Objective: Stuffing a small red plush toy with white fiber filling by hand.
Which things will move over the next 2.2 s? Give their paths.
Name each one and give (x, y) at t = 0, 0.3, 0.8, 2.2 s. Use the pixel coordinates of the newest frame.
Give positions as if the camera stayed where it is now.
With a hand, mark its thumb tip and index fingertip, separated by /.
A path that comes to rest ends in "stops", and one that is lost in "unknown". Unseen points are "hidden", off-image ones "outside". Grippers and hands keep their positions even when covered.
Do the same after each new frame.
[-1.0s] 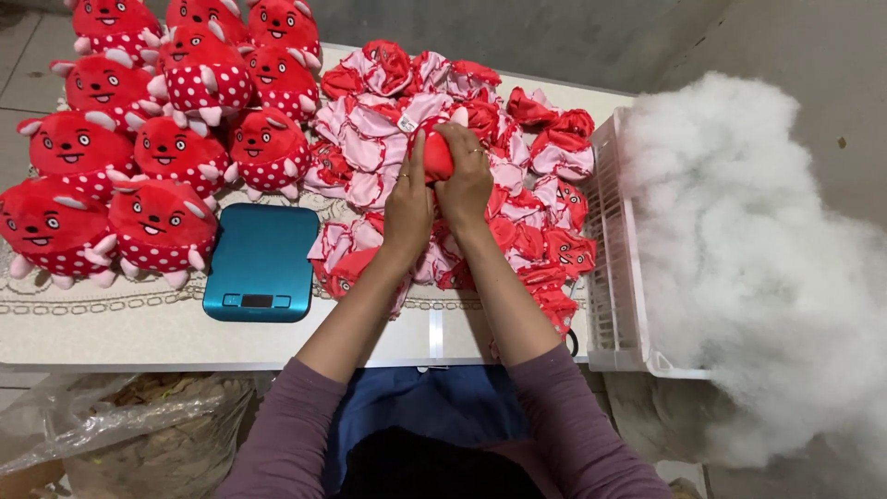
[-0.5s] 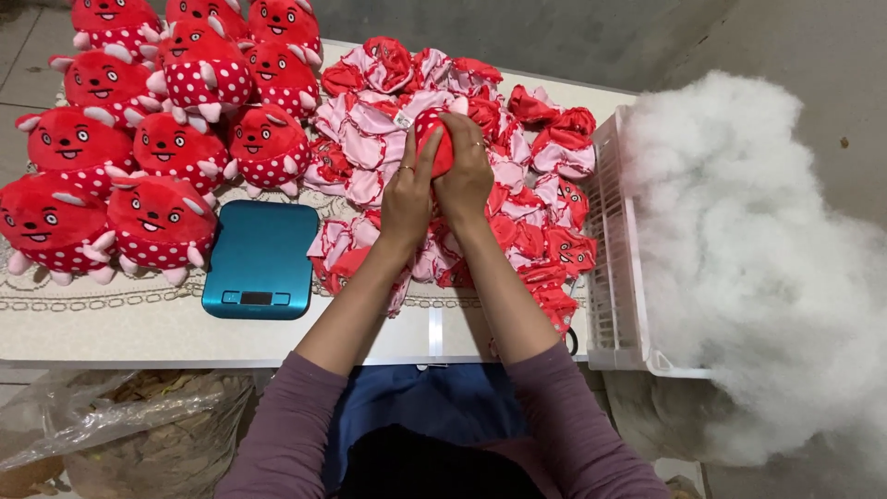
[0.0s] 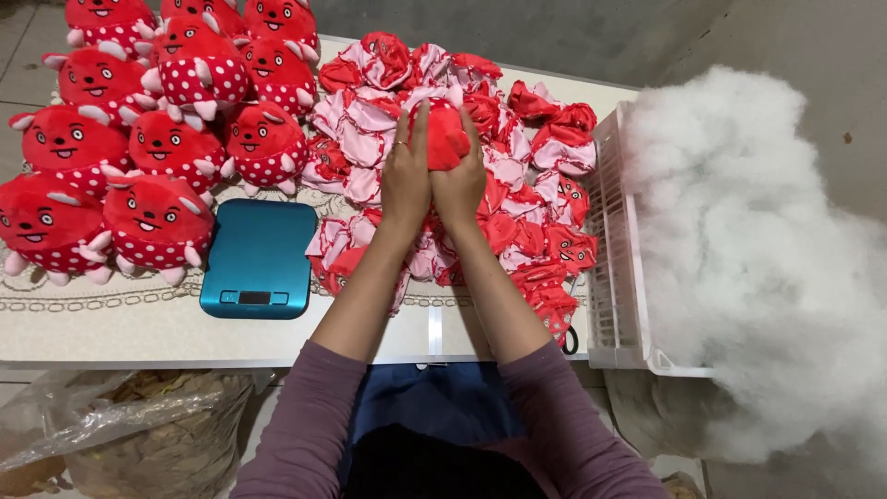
left hand: (417, 153)/(428, 103) (433, 168)/(442, 120) (441, 158)/(435, 117) (427, 156)/(429, 110)
right hand: (430, 152)/(460, 104) (447, 154)/(449, 116) (444, 168)/(460, 101) (448, 164)/(460, 112)

